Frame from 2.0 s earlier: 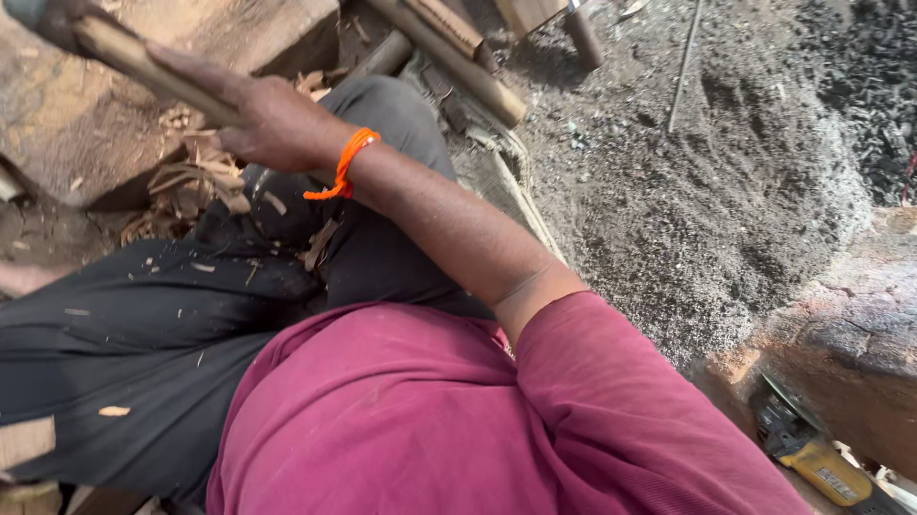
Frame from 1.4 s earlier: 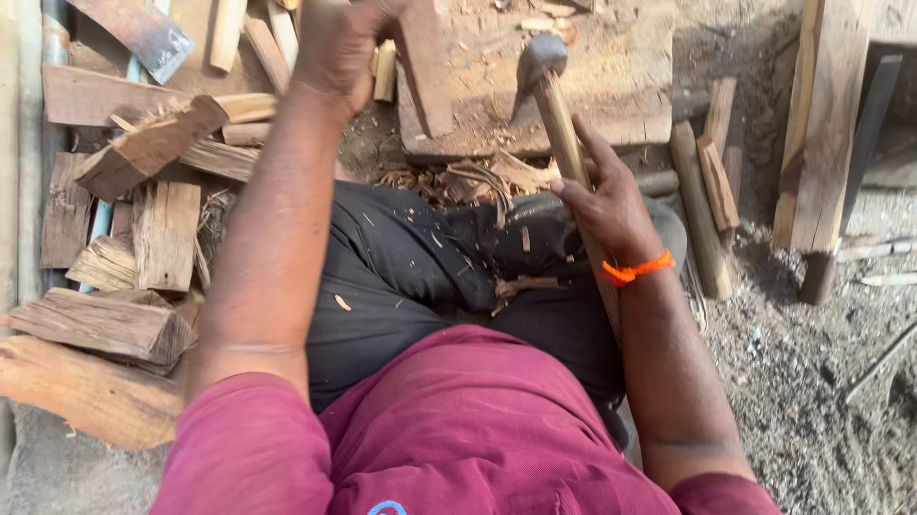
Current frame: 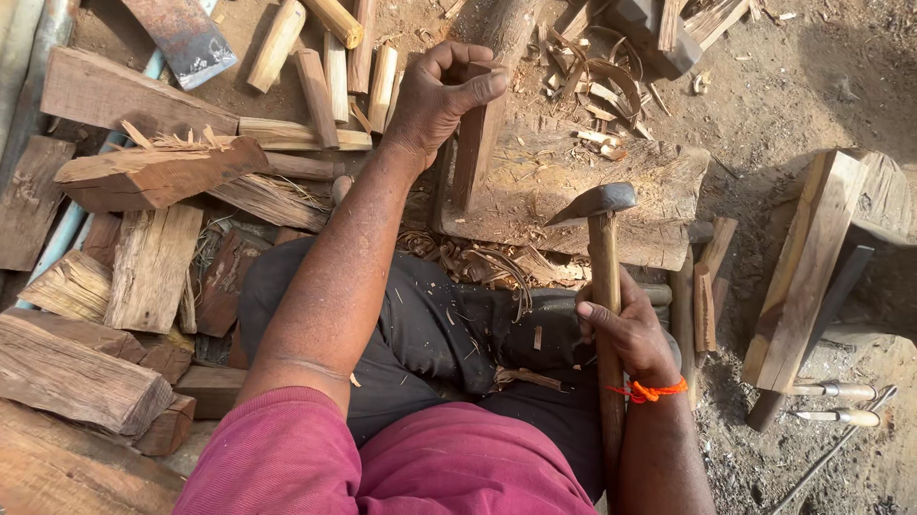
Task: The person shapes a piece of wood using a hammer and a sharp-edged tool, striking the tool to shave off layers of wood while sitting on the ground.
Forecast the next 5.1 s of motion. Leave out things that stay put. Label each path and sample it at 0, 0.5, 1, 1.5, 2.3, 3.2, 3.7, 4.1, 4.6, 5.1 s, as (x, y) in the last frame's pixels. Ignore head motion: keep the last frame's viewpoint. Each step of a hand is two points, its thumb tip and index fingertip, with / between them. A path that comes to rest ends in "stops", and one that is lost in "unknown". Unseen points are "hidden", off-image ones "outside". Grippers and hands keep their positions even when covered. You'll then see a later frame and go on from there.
wooden-handled steel adze: (605, 262) (608, 259) (613, 259) (609, 267) (564, 223) (594, 216) (575, 215) (560, 228) (554, 233) (676, 184)
dark reddish-brown wood piece: (477, 140) (476, 141) (463, 136) (468, 136) (485, 159) (492, 173) (487, 178) (481, 184) (486, 183) (472, 79)
left hand: (499, 86)/(489, 60) (497, 82)/(467, 61) (455, 64)/(474, 52) (447, 53)/(486, 58) (481, 84)/(510, 111) (502, 119)/(520, 145) (497, 119)/(520, 142) (487, 122)/(513, 146) (492, 121)/(513, 145) outside/(503, 40)
right hand: (580, 307)/(584, 277) (584, 303)/(590, 260) (587, 304)/(591, 259) (581, 307)/(613, 246) (558, 285)/(594, 190) (571, 280)/(626, 175) (561, 279)/(601, 190) (561, 282)/(611, 198) (554, 286)/(586, 199) (603, 249)/(722, 138)

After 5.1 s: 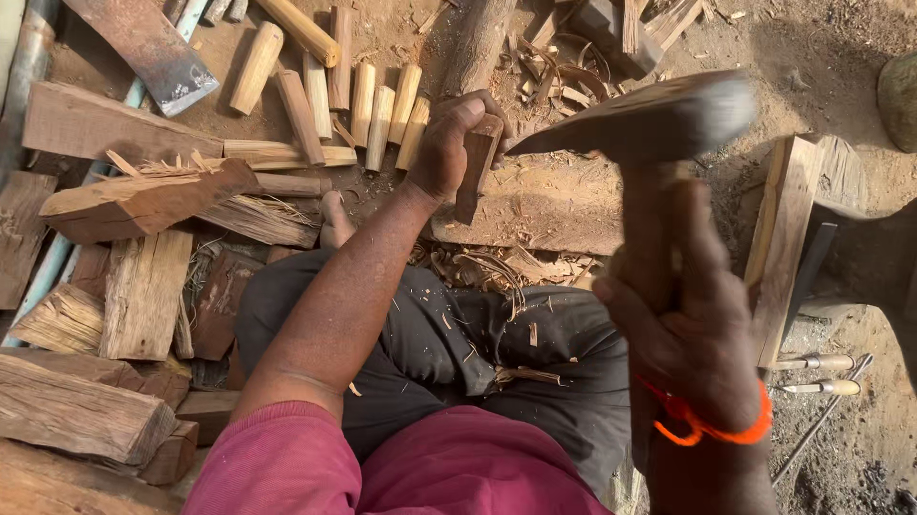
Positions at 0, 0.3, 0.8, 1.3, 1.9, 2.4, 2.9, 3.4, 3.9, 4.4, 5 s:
wooden-handled steel adze: (651, 229) (537, 260) (548, 294) (542, 311) (558, 287) (625, 295) (605, 294) (562, 296) (567, 279) (574, 274) (712, 287)
dark reddish-brown wood piece: (477, 167) (482, 203) (497, 239) (492, 234) (485, 230) (488, 232) (488, 231) (486, 232) (494, 224) (467, 216) (494, 221)
left hand: (474, 111)/(499, 137) (483, 141)/(503, 168) (493, 186)/(516, 202) (485, 183)/(508, 200) (475, 178)/(500, 195) (472, 178)/(493, 192) (474, 175)/(494, 190) (475, 169)/(498, 188) (483, 161)/(510, 182) (454, 163)/(483, 179) (483, 173)/(506, 187)
right hand: (602, 290)/(676, 190) (542, 312)/(556, 228) (554, 339)/(575, 263) (547, 350)/(554, 277) (538, 323)/(563, 257) (640, 449)/(628, 436) (605, 397)/(639, 364) (550, 340)/(576, 269) (556, 324)/(585, 257) (566, 335)/(595, 249) (601, 347)/(657, 260)

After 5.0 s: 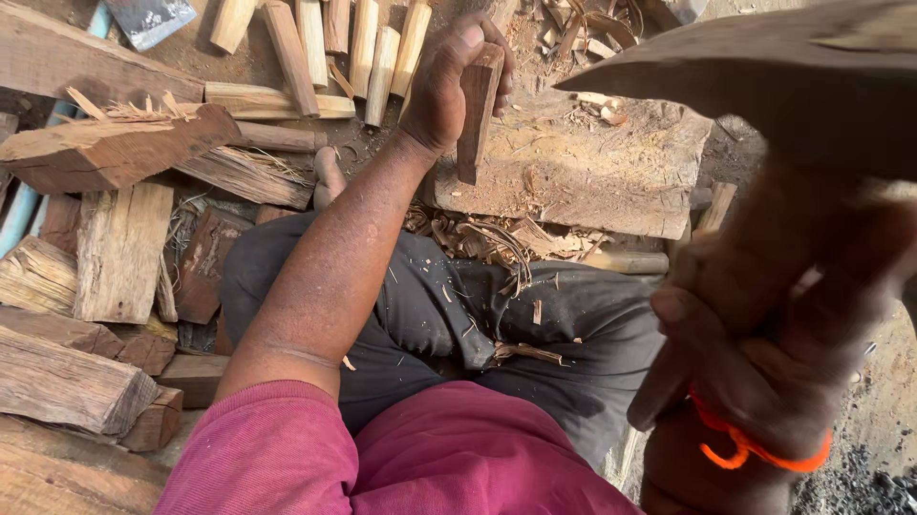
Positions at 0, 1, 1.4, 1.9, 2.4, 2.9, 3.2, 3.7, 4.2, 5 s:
wooden-handled steel adze: (767, 236) (552, 226) (729, 217) (841, 224) outside outside (576, 185) (542, 208) (538, 205) (713, 191)
dark reddish-brown wood piece: (479, 113) (480, 114) (478, 117) (483, 129) (481, 133) (479, 128) (477, 131) (473, 119) (471, 117) (463, 105)
left hand: (472, 40)/(498, 64) (478, 33)/(497, 49) (481, 40)/(504, 73) (493, 60)/(514, 88) (491, 62)/(514, 94) (487, 58)/(508, 86) (485, 54)/(507, 83) (476, 46)/(500, 78) (473, 46)/(497, 72) (447, 22)/(476, 52)
right hand: (602, 289)/(707, 196) (531, 272)/(564, 185) (630, 286)/(776, 189) (667, 296)/(870, 194) (657, 286)/(814, 187) (628, 274)/(684, 205) (578, 252)/(623, 165) (532, 255)/(555, 158) (528, 254)/(546, 159) (596, 256)/(703, 136)

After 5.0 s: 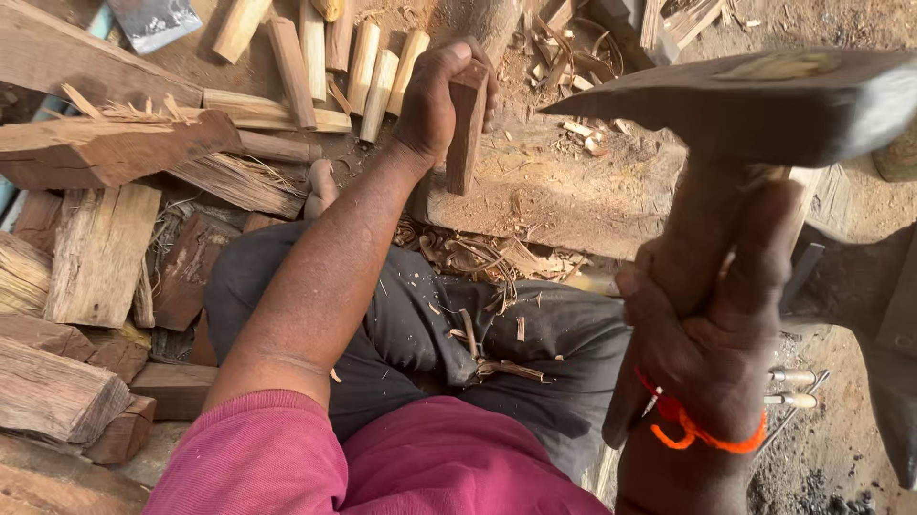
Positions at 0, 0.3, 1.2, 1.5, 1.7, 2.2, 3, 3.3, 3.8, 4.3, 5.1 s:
wooden-handled steel adze: (705, 222) (539, 233) (543, 237) (712, 232) (580, 208) (613, 207) (890, 252) (620, 210) (559, 221) (730, 230) (558, 218)
dark reddish-brown wood piece: (466, 127) (462, 124) (469, 133) (480, 149) (480, 146) (479, 158) (483, 161) (473, 167) (471, 144) (478, 148) (482, 142)
left hand: (457, 49)/(481, 79) (458, 40)/(485, 69) (468, 47)/(496, 78) (487, 83)/(506, 115) (488, 77)/(507, 110) (492, 89)/(510, 120) (497, 100)/(512, 124) (490, 98)/(504, 130) (476, 72)/(496, 91) (482, 83)/(503, 114) (478, 71)/(499, 102)
right hand: (594, 276)/(700, 173) (525, 275)/(553, 183) (529, 279)/(558, 192) (604, 298)/(691, 200) (557, 265)/(607, 169) (588, 268)/(671, 159) (629, 277)/(728, 172) (585, 279)/(655, 176) (535, 260)/(573, 176) (623, 293)/(753, 205) (543, 272)/(576, 178)

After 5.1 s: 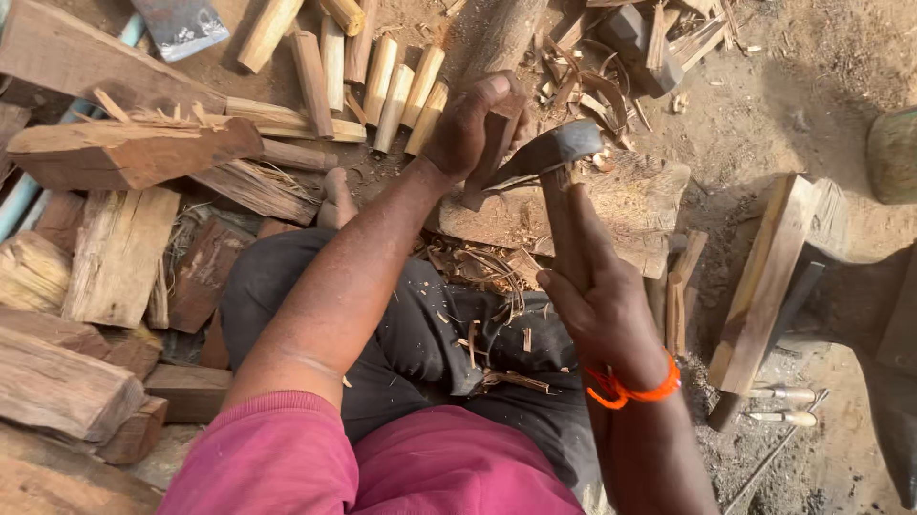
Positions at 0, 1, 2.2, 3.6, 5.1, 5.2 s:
wooden-handled steel adze: (567, 225) (538, 251) (673, 220) (768, 241) (653, 218) (736, 231)
dark reddish-brown wood piece: (491, 149) (474, 139) (481, 161) (486, 166) (475, 135) (475, 146)
left hand: (490, 80)/(508, 110) (478, 68)/(500, 92) (496, 94)/(504, 131) (499, 99)/(513, 137) (477, 76)/(494, 83) (471, 63)/(495, 93)
right hand: (551, 277)/(586, 186) (525, 283)/(551, 203) (593, 270)/(655, 182) (622, 296)/(739, 204) (600, 287)/(670, 198) (639, 296)/(758, 202)

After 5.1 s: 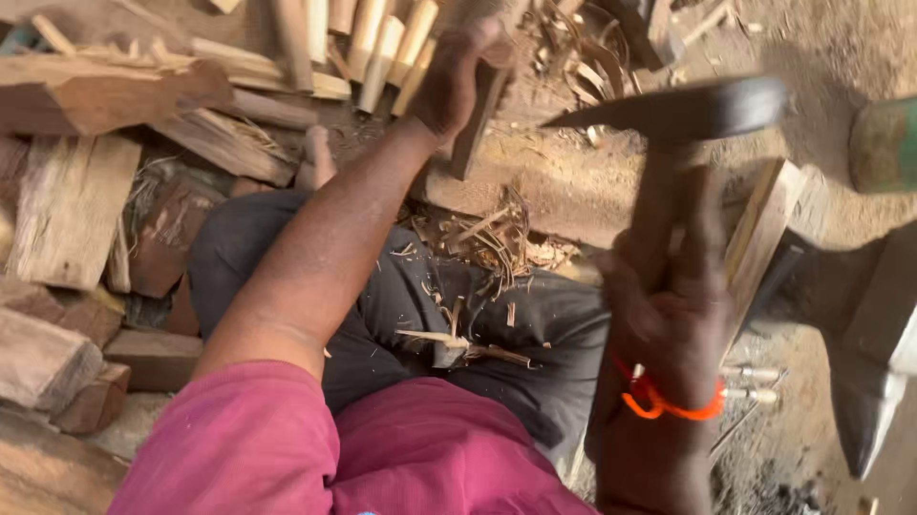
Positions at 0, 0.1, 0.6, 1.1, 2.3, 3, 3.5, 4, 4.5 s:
wooden-handled steel adze: (661, 205) (747, 220) (694, 227) (643, 220) (582, 209) (758, 212) (822, 225) (794, 214) (712, 200)
dark reddish-brown wood piece: (479, 112) (478, 123) (479, 117) (477, 119) (488, 140) (488, 139) (491, 145) (492, 145) (493, 129)
left hand: (485, 48)/(501, 58) (480, 34)/(502, 68) (480, 36)/(503, 74) (476, 34)/(499, 71) (508, 60)/(525, 96) (509, 85)/(512, 118) (510, 79)/(519, 114) (514, 80)/(514, 115) (511, 67)/(524, 103)
right hand: (602, 273)/(680, 185) (643, 282)/(772, 192) (613, 285)/(712, 204) (589, 280)/(667, 196) (550, 264)/(592, 178) (650, 288)/(805, 207) (686, 293)/(843, 220) (654, 284)/(802, 208) (633, 271)/(762, 176)

